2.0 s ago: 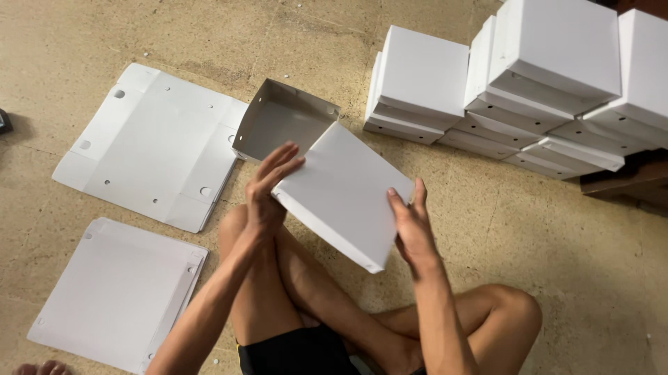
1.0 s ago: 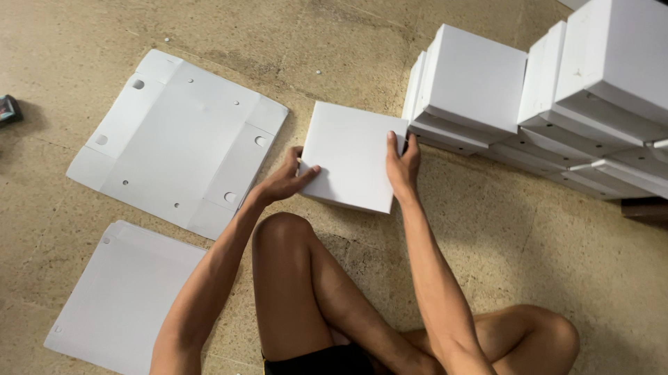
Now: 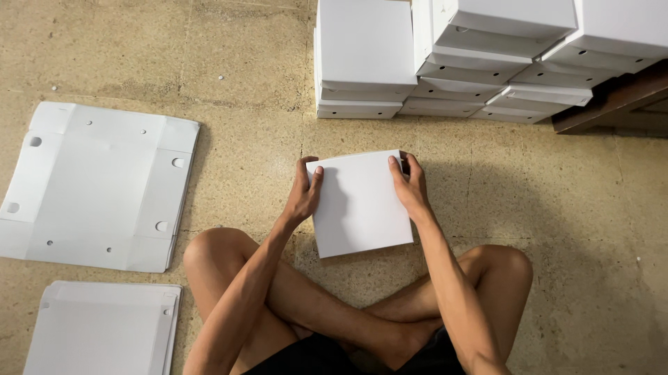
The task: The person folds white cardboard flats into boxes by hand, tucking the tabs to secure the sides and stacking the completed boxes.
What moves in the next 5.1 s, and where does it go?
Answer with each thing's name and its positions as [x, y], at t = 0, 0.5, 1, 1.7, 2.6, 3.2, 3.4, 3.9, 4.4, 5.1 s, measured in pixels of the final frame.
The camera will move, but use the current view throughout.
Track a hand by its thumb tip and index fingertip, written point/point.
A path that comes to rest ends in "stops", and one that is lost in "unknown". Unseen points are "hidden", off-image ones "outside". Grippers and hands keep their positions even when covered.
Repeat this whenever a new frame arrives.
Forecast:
white cardboard box lid: [360, 203] [365, 219] [366, 238] [370, 243] [370, 244] [368, 244] [369, 243] [369, 244] [368, 244] [374, 242]
left hand: [323, 167]/[320, 158] [327, 173]/[327, 174] [343, 180]/[340, 184] [354, 187]/[349, 186] [347, 206]/[336, 185] [341, 200]/[333, 190] [338, 195]/[335, 190] [333, 193]/[336, 190] [331, 195]/[334, 183] [333, 187]/[336, 176]
right hand: [390, 159]/[391, 156] [396, 159]/[400, 173] [404, 183]/[408, 191] [396, 190]/[410, 205] [328, 185]/[345, 193] [322, 175]/[335, 187] [320, 170]/[329, 182] [322, 172]/[334, 182] [332, 191]/[330, 183] [341, 182]/[343, 179]

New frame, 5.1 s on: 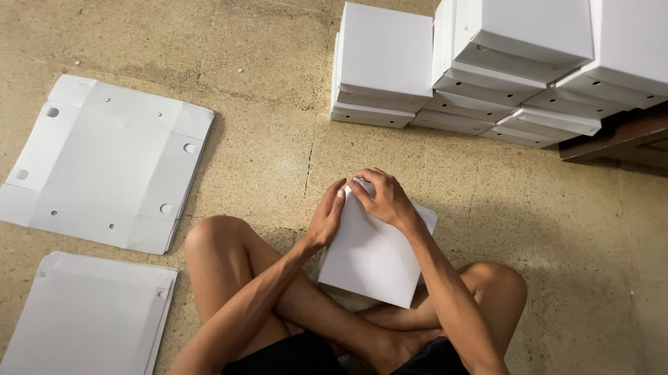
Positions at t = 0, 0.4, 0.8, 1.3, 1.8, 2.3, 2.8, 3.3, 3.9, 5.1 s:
white cardboard box lid: [377, 246] [390, 243] [453, 230] [483, 352] [364, 315] [382, 284] [352, 239] [322, 240] [314, 232] [310, 224]
cardboard box base with grey inside: hidden [358, 236] [376, 227] [397, 228] stops
left hand: [342, 187]/[345, 177] [354, 210]/[355, 192] [339, 197]/[347, 183] [394, 261]/[402, 226] [319, 271]/[323, 259] [379, 224]/[392, 226] [397, 306]/[398, 298] [369, 306]/[368, 301] [349, 292]/[346, 297] [348, 288]/[344, 286]
right hand: [350, 183]/[352, 181] [385, 178]/[379, 185] [499, 165]/[463, 172] [604, 297]/[546, 273] [404, 265]/[402, 248] [441, 256]/[439, 246] [387, 295]/[387, 297] [369, 286]/[367, 296] [356, 288]/[351, 288] [349, 282]/[347, 282]

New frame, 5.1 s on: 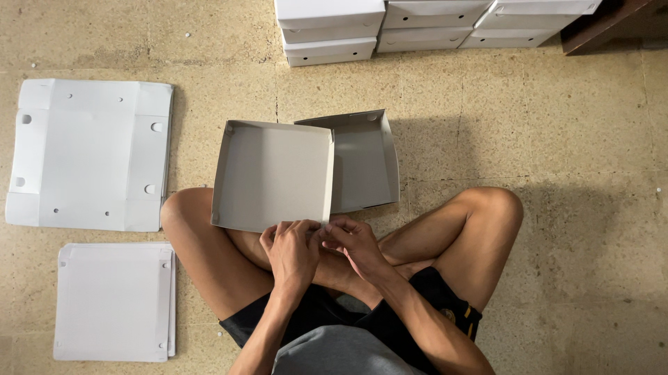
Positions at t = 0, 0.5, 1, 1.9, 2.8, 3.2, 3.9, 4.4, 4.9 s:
white cardboard box lid: [273, 176] [269, 177] [262, 171] [355, 156] [348, 159] [341, 156] [340, 173] [340, 191] [342, 183]
left hand: [323, 232]/[320, 230] [315, 228]/[319, 225] [321, 227]/[318, 223] [309, 210]/[314, 212] [299, 203]/[302, 198] [303, 183]/[297, 174] [302, 121]/[300, 112] [310, 132]/[311, 125] [305, 164]/[298, 137]
right hand: [324, 226]/[323, 226] [322, 232]/[315, 223] [340, 217]/[313, 216] [402, 151]/[410, 137] [383, 159]/[398, 146] [379, 162]/[396, 155] [369, 125]/[376, 135] [352, 131]/[366, 151] [373, 166]/[391, 142]

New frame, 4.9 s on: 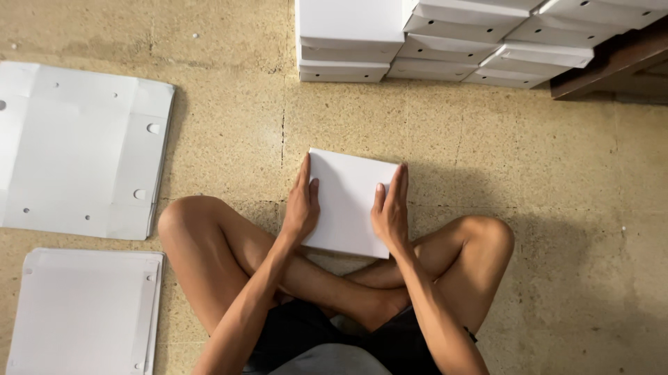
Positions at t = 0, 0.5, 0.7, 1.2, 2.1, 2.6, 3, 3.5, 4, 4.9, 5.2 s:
white cardboard box lid: [349, 203] [350, 173] [347, 175] [348, 175] [348, 173] [343, 162] outside outside outside stops
cardboard box base with grey inside: hidden hidden hidden hidden hidden hidden hidden [353, 29] [350, 11] stops
left hand: [312, 181]/[306, 154] [316, 181]/[297, 155] [309, 183]/[302, 153] [345, 230]/[315, 162] [325, 238]/[308, 172] [307, 195]/[290, 170] [288, 10]/outside outside [267, 39]/[268, 48] [190, 136]/[171, 120] [147, 174]/[102, 160]
right hand: [381, 189]/[400, 167] [390, 176]/[404, 160] [389, 180]/[396, 172] [353, 206]/[378, 159] [362, 235]/[392, 177] [394, 204]/[399, 189] [397, 21]/[406, 8] [395, 14]/[410, 29] [413, 53]/[396, 76] [237, 105]/[252, 97] [169, 106]/[177, 84]

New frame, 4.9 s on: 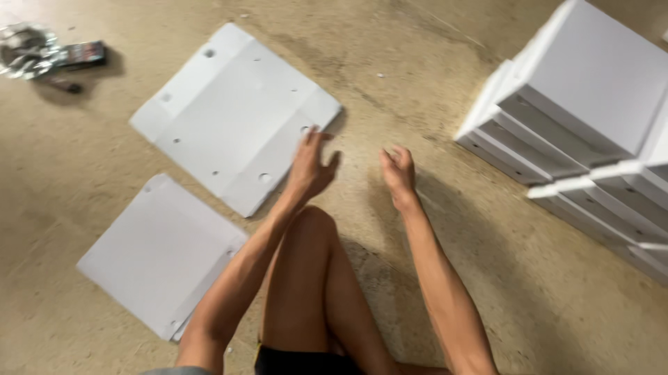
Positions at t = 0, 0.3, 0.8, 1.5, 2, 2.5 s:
flat cardboard box blank with holes: [236, 118] [238, 121] [237, 120] [81, 117] [355, 240] [461, 270]
left hand: [337, 157]/[331, 137] [283, 167]/[257, 136] [276, 161]/[256, 138] [119, 221]/[140, 241] [282, 279]/[292, 263] [405, 242]/[394, 227]
right hand: [383, 149]/[395, 147] [326, 118]/[343, 104] [326, 102]/[344, 101] [158, 108]/[155, 100] [455, 273]/[457, 253] [501, 315]/[506, 314]

